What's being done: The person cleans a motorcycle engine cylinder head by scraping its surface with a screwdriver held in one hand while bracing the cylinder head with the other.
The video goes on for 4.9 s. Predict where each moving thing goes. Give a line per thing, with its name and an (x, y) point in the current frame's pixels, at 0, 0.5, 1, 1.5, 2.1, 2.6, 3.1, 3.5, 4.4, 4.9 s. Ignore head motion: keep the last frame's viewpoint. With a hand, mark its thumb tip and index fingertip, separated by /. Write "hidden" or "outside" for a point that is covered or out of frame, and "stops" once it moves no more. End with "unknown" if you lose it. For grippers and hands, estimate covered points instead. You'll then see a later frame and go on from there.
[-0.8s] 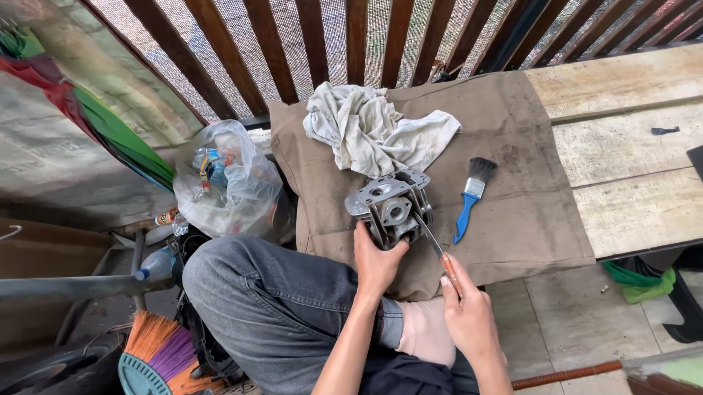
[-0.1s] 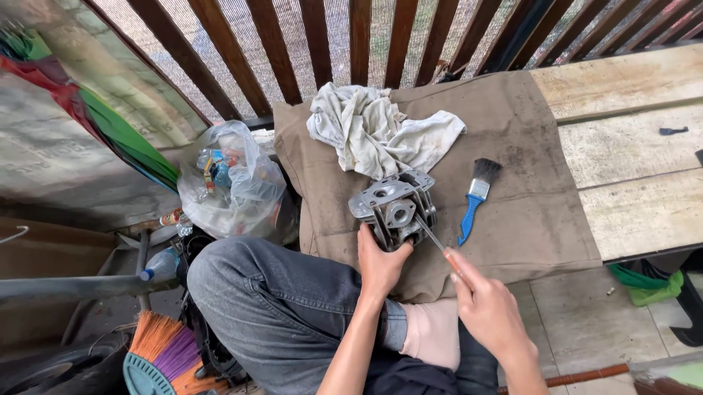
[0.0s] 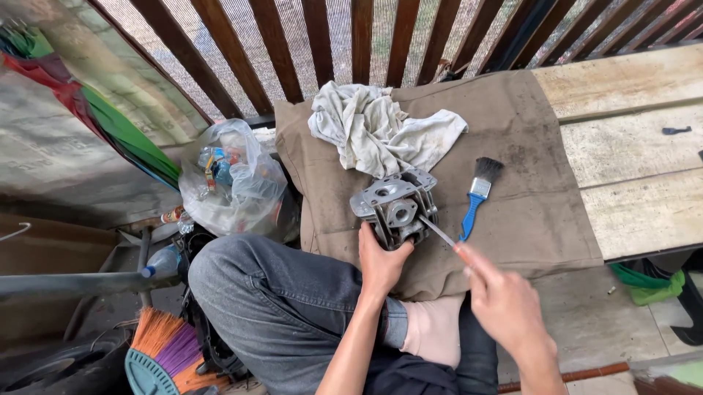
orange-handled screwdriver: (454, 246) (445, 246) (451, 254) (450, 249) (450, 262) (450, 269) (435, 255) (438, 257) (437, 261) (438, 249)
right hand: (466, 273)/(456, 243) (458, 275)/(452, 246) (468, 276)/(458, 249) (466, 278)/(457, 248) (462, 286)/(456, 256) (453, 295)/(454, 264) (435, 284)/(443, 255) (436, 282)/(443, 259) (436, 283)/(438, 271) (438, 275)/(439, 261)

